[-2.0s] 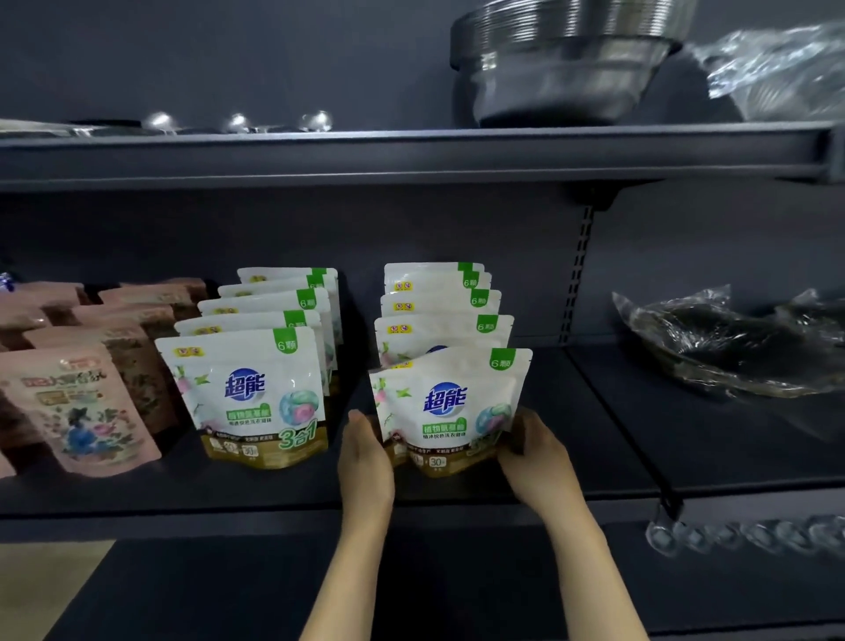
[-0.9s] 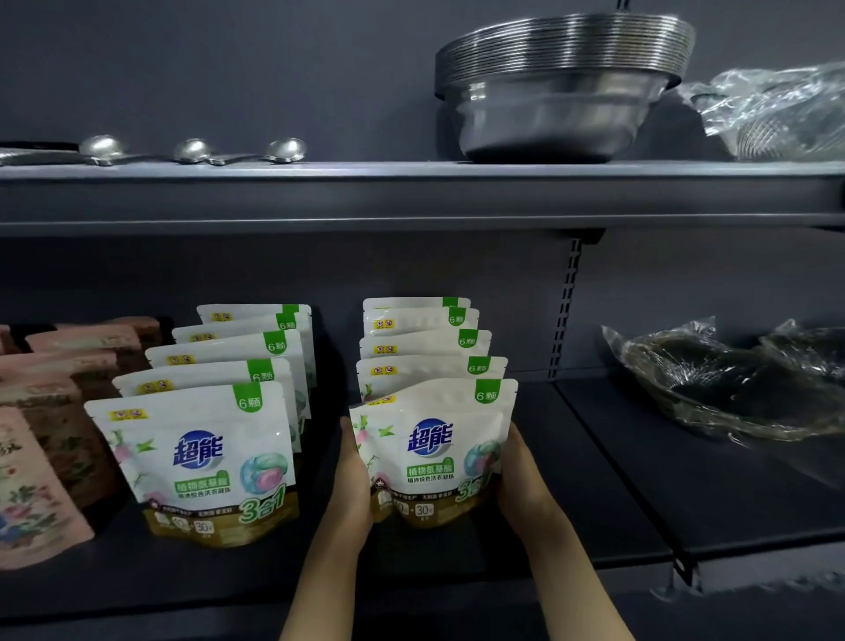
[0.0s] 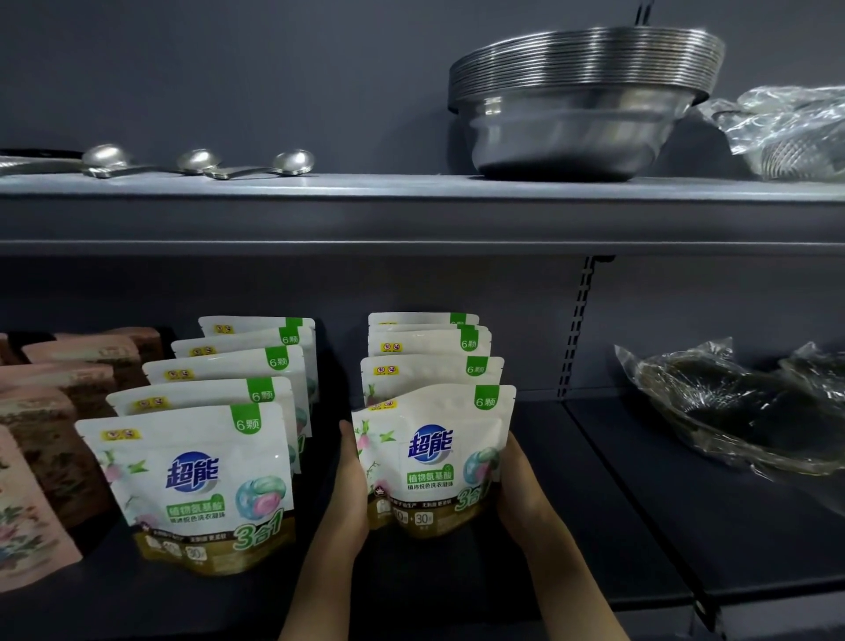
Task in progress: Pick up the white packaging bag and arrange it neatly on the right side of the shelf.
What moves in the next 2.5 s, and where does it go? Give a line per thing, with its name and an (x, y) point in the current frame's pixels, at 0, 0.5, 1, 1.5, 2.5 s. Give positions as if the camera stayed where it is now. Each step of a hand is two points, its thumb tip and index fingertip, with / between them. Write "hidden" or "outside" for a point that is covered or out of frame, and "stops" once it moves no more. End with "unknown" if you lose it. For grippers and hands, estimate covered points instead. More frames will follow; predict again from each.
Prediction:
left hand: (349, 419)/(389, 420) (356, 420)/(389, 419) (357, 415)/(392, 415) (337, 396)/(395, 406) (329, 283)/(340, 288)
right hand: (476, 435)/(462, 440) (476, 435)/(455, 429) (477, 423)/(462, 425) (511, 408)/(464, 412) (534, 310)/(514, 298)

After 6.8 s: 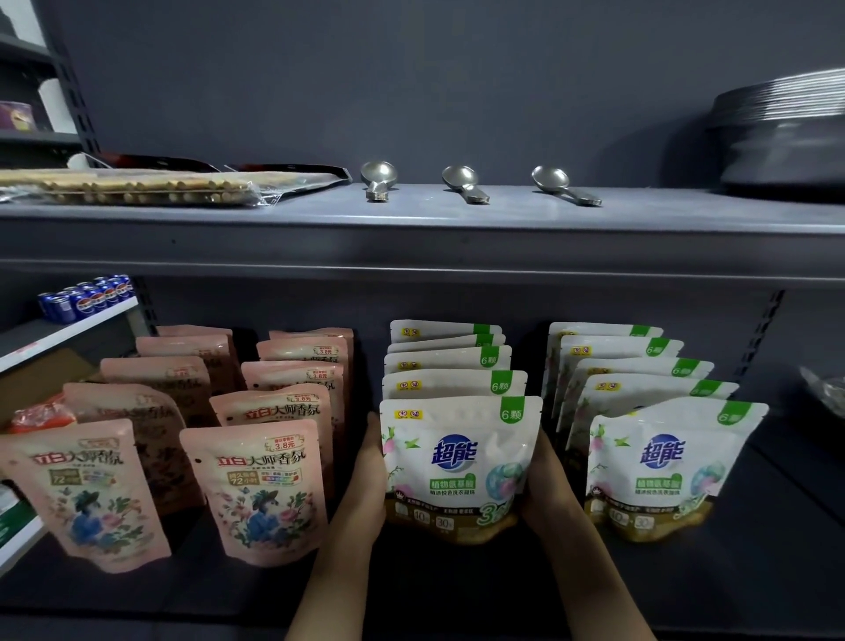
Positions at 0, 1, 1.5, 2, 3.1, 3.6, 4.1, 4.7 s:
row of pink detergent pouches: (261, 473) (261, 473) (261, 473) (277, 472) (285, 462) (291, 457) (282, 456) (281, 456)
left hand: (378, 416)/(404, 432) (135, 333)/(180, 314) (131, 394)/(207, 383) (213, 444)/(264, 452) (227, 417)/(286, 422) (231, 423)/(280, 436) (214, 419)/(279, 426) (178, 369)/(246, 377)
right hand: (524, 417)/(482, 419) (327, 351)/(323, 328) (336, 412)/(292, 414) (347, 445)/(298, 448) (352, 430)/(305, 438) (353, 425)/(304, 438) (353, 422)/(303, 433) (351, 358)/(343, 341)

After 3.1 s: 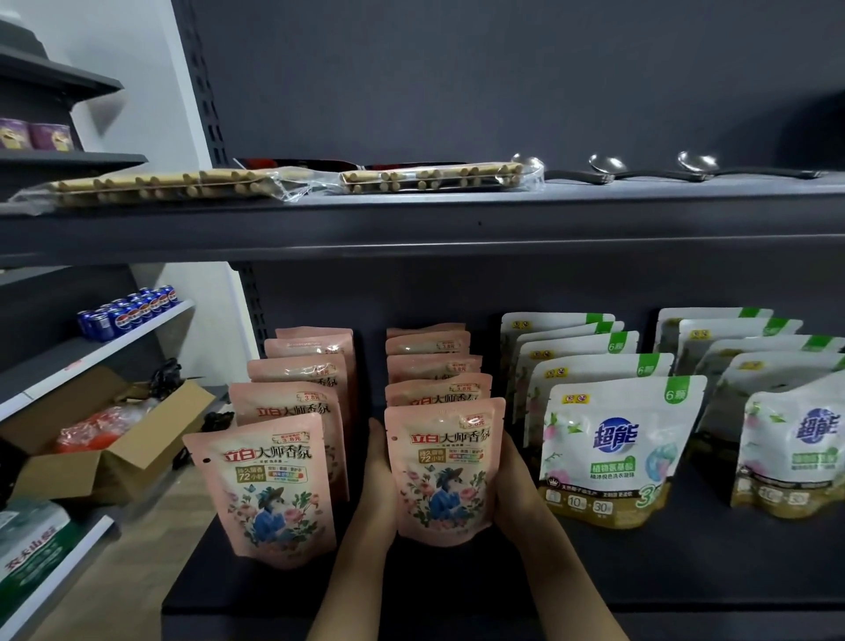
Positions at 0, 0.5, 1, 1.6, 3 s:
left hand: (385, 410)/(436, 414) (379, 418)/(414, 431) (370, 414)/(432, 418) (360, 362)/(394, 371) (141, 443)/(199, 436)
right hand: (492, 421)/(447, 431) (490, 416)/(447, 430) (495, 412)/(449, 425) (530, 343)/(496, 330) (341, 444)/(328, 431)

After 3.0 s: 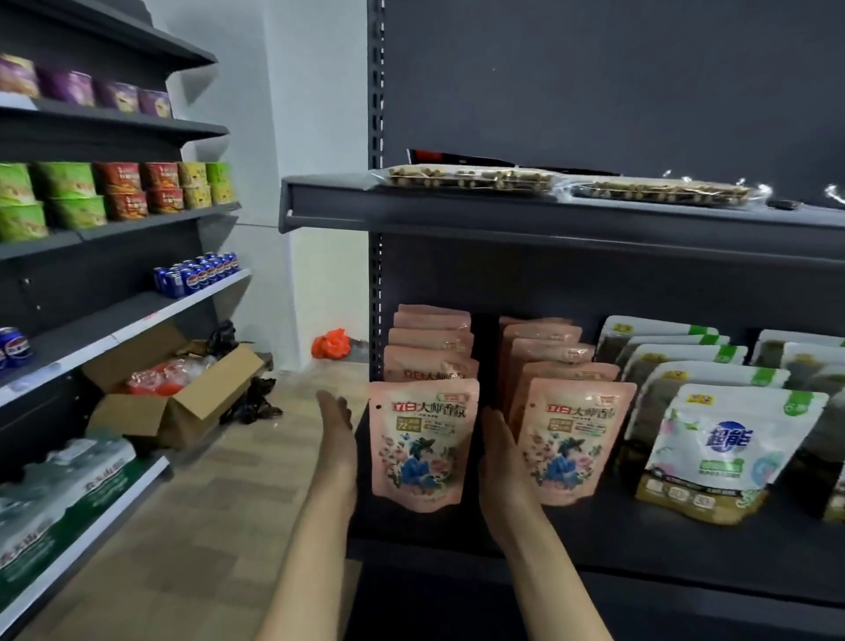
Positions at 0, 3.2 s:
row of pink detergent pouches: (422, 430) (428, 413)
left hand: (322, 385)/(345, 388) (376, 384)/(415, 396)
right hand: (488, 409)/(466, 398) (480, 401)/(440, 405)

